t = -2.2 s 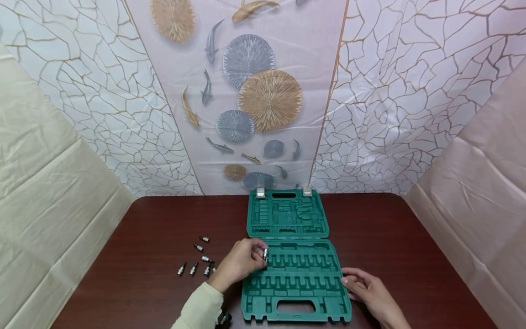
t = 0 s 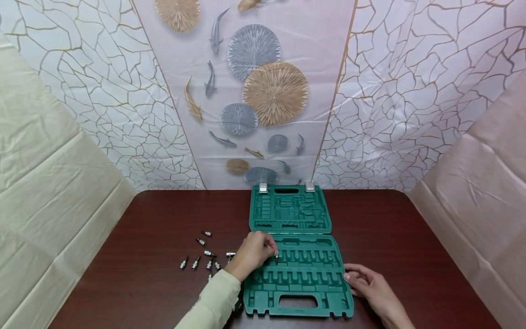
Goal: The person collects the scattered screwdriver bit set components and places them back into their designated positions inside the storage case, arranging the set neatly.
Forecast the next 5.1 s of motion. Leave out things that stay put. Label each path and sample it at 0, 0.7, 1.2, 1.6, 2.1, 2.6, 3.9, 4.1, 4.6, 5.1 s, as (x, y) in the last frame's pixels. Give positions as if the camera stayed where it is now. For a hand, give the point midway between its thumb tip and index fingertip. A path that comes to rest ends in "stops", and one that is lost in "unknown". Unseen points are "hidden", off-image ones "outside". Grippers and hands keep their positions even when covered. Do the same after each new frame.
left hand: (281, 250) (281, 251) (279, 244) (269, 238) (251, 237) (229, 245) (234, 255) (235, 254) (235, 247) (241, 245)

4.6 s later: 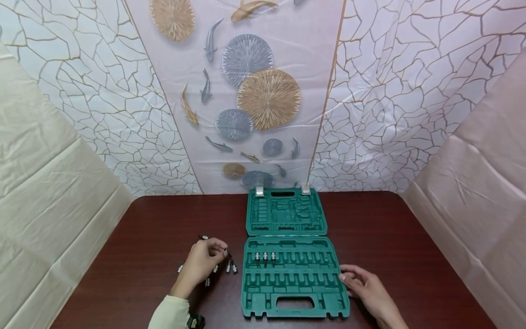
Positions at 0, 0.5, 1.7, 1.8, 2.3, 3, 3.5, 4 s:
silver socket with black bit: (227, 253) (231, 252) (253, 269) (255, 271) (258, 278) stops
left hand: (232, 249) (238, 248) (260, 267) (262, 269) (267, 274) (265, 275) (264, 276) (261, 274)

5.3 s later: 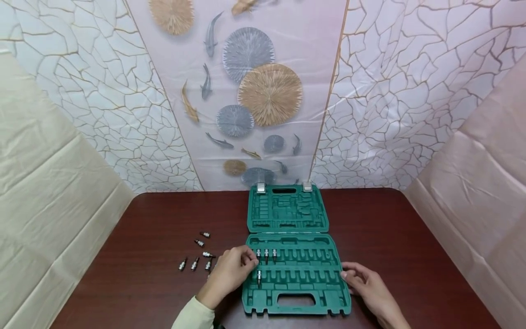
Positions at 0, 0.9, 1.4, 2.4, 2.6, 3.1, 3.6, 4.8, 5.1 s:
silver socket with black bit: (207, 255) (207, 255) (208, 253) (213, 244) (218, 242) (237, 249) (254, 259) (268, 272) (269, 274)
left hand: (263, 262) (217, 257) (215, 255) (220, 241) (226, 239) (243, 244) (261, 257) (275, 272) (276, 271)

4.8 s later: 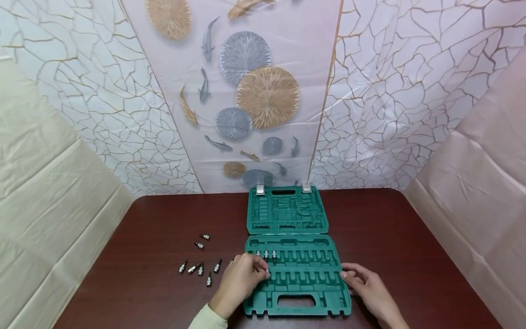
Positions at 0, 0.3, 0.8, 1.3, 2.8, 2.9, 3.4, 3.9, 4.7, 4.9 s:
left hand: (275, 273) (276, 272) (275, 271) (275, 273) (274, 268) (272, 264) (251, 249) (241, 262) (239, 265) (238, 265)

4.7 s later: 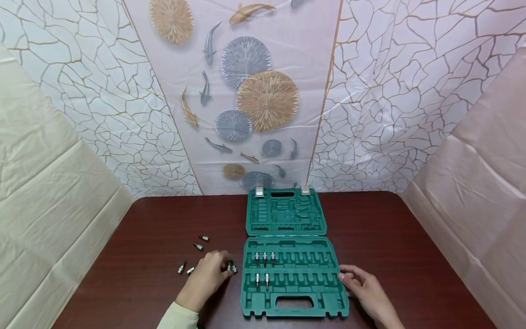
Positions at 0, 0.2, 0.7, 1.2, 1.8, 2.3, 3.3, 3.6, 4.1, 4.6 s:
silver socket with black bit: (229, 267) (229, 267) (228, 261) (232, 251) (242, 248) (253, 254) (273, 275) (276, 278) stops
left hand: (238, 266) (237, 266) (234, 261) (239, 250) (250, 244) (260, 249) (279, 272) (282, 275) (282, 272) (282, 270)

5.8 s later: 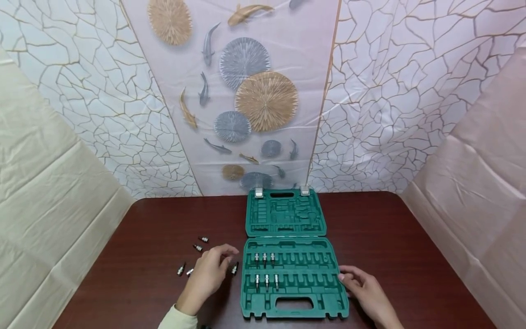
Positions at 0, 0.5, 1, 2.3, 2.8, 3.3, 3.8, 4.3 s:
silver socket with black bit: hidden hidden hidden (229, 256) (236, 253) (244, 248) (256, 250) (262, 251)
left hand: (241, 254) (225, 264) (220, 268) (237, 254) (244, 247) (251, 243) (263, 245) (270, 247)

